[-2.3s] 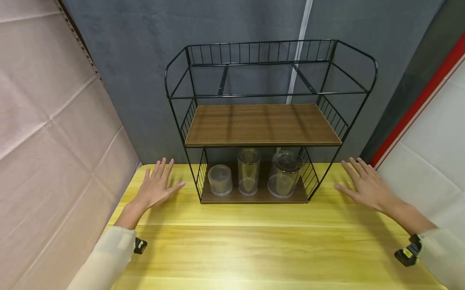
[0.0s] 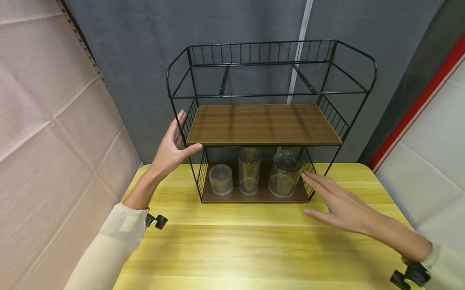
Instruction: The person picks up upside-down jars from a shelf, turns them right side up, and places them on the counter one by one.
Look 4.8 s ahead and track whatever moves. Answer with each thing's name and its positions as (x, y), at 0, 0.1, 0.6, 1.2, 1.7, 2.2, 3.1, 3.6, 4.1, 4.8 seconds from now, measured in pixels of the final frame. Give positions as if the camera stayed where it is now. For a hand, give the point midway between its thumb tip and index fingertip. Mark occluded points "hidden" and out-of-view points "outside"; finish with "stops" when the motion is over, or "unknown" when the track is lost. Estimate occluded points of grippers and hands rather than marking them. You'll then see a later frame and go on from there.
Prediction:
wide clear plastic jar: (285, 175) (285, 175) (285, 175) (285, 175) (283, 175) (284, 177) (280, 185) (271, 190) (264, 186) (255, 187)
right hand: (304, 194) (301, 190) (288, 172) (284, 163) (285, 161) (286, 162) (288, 171) (289, 173) (287, 175) (279, 182)

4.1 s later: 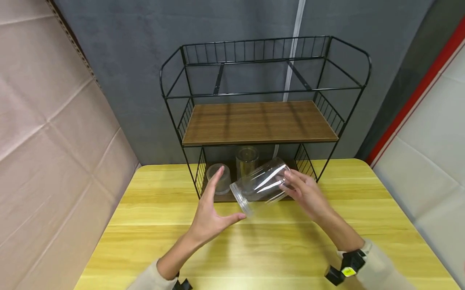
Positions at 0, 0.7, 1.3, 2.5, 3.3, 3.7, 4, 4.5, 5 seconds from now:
wide clear plastic jar: (262, 184) (252, 186) (246, 190) (219, 199) (205, 204) (200, 207) (195, 208) (190, 208) (188, 209)
left hand: (234, 191) (236, 193) (230, 192) (212, 193) (201, 197) (197, 199) (191, 201) (188, 201) (186, 203)
right hand: (284, 173) (276, 180) (281, 180) (344, 155) (333, 129) (330, 123) (327, 121) stops

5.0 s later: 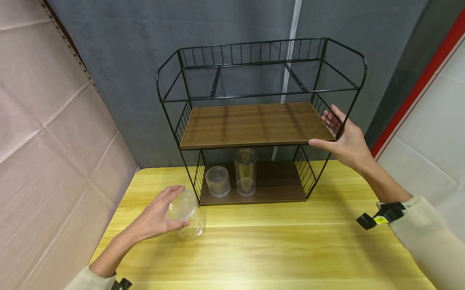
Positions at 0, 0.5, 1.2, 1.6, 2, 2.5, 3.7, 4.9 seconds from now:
tall narrow clear jar: (246, 172) (246, 172) (246, 172) (246, 172) (246, 172) (246, 172) (246, 173) (252, 184)
left hand: (185, 206) (188, 199) (215, 188) (228, 179) (236, 170) (242, 160) (249, 159) (249, 169)

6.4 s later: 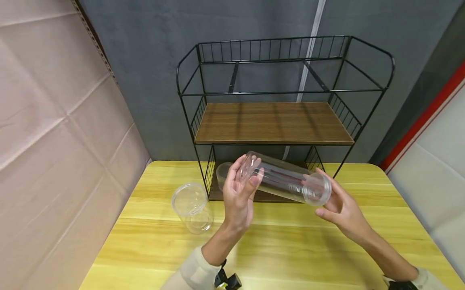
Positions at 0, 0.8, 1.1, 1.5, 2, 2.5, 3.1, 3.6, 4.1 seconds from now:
tall narrow clear jar: (284, 178) (293, 180) (299, 180) (302, 183) (319, 188) (336, 200) (345, 205) stops
left hand: (252, 167) (247, 171) (218, 159) (188, 141) (197, 128) (203, 127) stops
right hand: (316, 190) (323, 181) (328, 178) (334, 177) (344, 177) (351, 185) (355, 192) stops

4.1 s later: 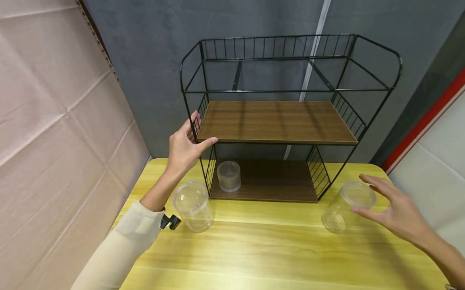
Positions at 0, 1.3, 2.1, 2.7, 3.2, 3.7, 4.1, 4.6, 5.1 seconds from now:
short frosted plastic jar: (229, 176) (229, 176) (229, 176) (229, 176) (229, 177) (232, 179) (237, 184) (245, 186) (252, 184)
left hand: (206, 124) (205, 124) (204, 125) (205, 125) (205, 125) (205, 125) (204, 126) (195, 140) (237, 176)
right hand: (358, 195) (266, 185) (237, 174) (229, 171) (227, 171) (229, 173) (235, 179) (248, 179) (262, 179)

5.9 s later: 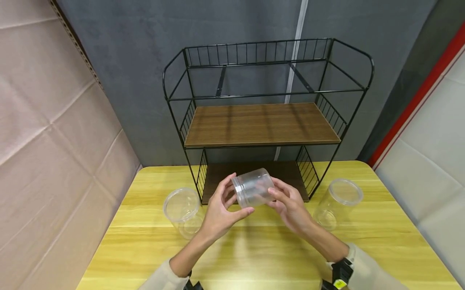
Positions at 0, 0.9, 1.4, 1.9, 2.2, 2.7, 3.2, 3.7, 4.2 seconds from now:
short frosted plastic jar: (254, 188) (251, 197) (247, 202) (247, 211) (247, 214) (245, 218) stops
left hand: (244, 192) (244, 196) (244, 199) (247, 208) (247, 210) (247, 215) (248, 216) (248, 215) (246, 209)
right hand: (266, 185) (292, 181) (333, 159) (341, 140) (336, 131) (332, 125) stops

